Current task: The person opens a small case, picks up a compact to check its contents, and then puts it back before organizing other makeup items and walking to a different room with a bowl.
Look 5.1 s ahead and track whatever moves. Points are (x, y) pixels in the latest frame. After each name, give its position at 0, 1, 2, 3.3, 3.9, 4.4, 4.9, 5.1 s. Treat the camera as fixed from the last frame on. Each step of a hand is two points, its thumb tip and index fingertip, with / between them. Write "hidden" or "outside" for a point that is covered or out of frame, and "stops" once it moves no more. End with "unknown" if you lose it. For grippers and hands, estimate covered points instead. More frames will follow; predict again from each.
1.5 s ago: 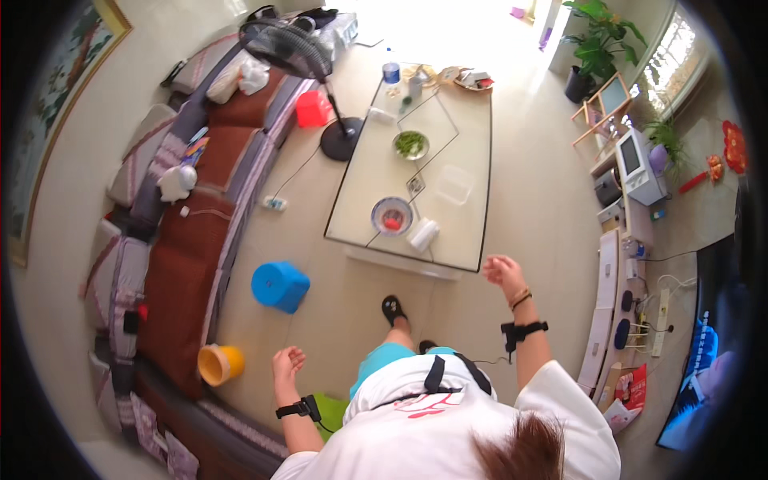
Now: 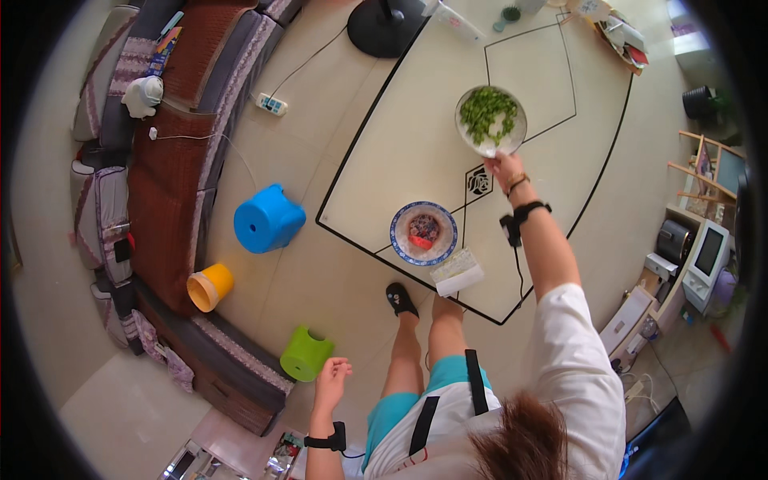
bowl of chopped green vegetables: (491, 121) (396, 366) (322, 459) outside outside outside outside outside
left hand: (344, 363)/(347, 360) (390, 324)/(396, 308) (362, 425)/(363, 418) outside outside outside outside outside
right hand: (499, 149)/(497, 144) (472, 293)/(467, 287) (376, 371)/(381, 364) (289, 457)/(291, 454) (285, 460)/(287, 458) outside outside outside

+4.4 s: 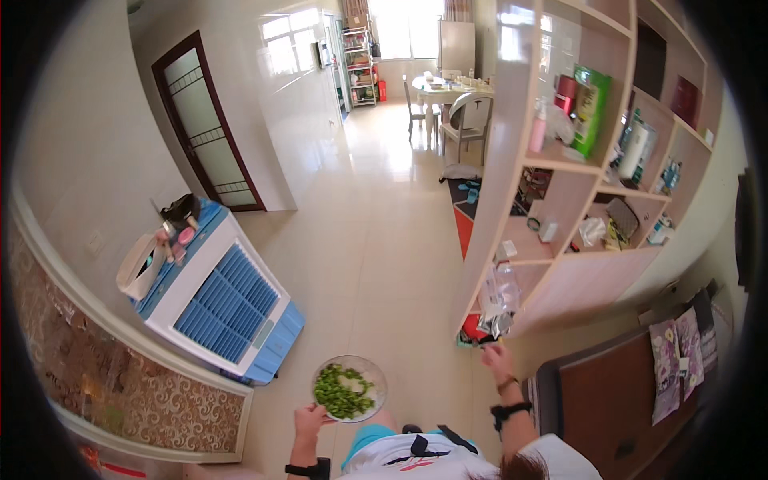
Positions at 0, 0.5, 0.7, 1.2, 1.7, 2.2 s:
bowl of chopped green vegetables: (349, 389) (337, 236) (360, 192) (340, 163) (362, 115) (344, 108)
left hand: (325, 407)/(330, 408) (318, 247)/(321, 251) (341, 199)/(344, 203) (330, 167)/(332, 169) (352, 118)/(353, 120) (339, 109)/(340, 110)
right hand: (490, 349)/(487, 349) (457, 242)/(454, 243) (468, 241)/(465, 241) (412, 134)/(411, 136) (438, 140)/(437, 141) (395, 96)/(394, 97)

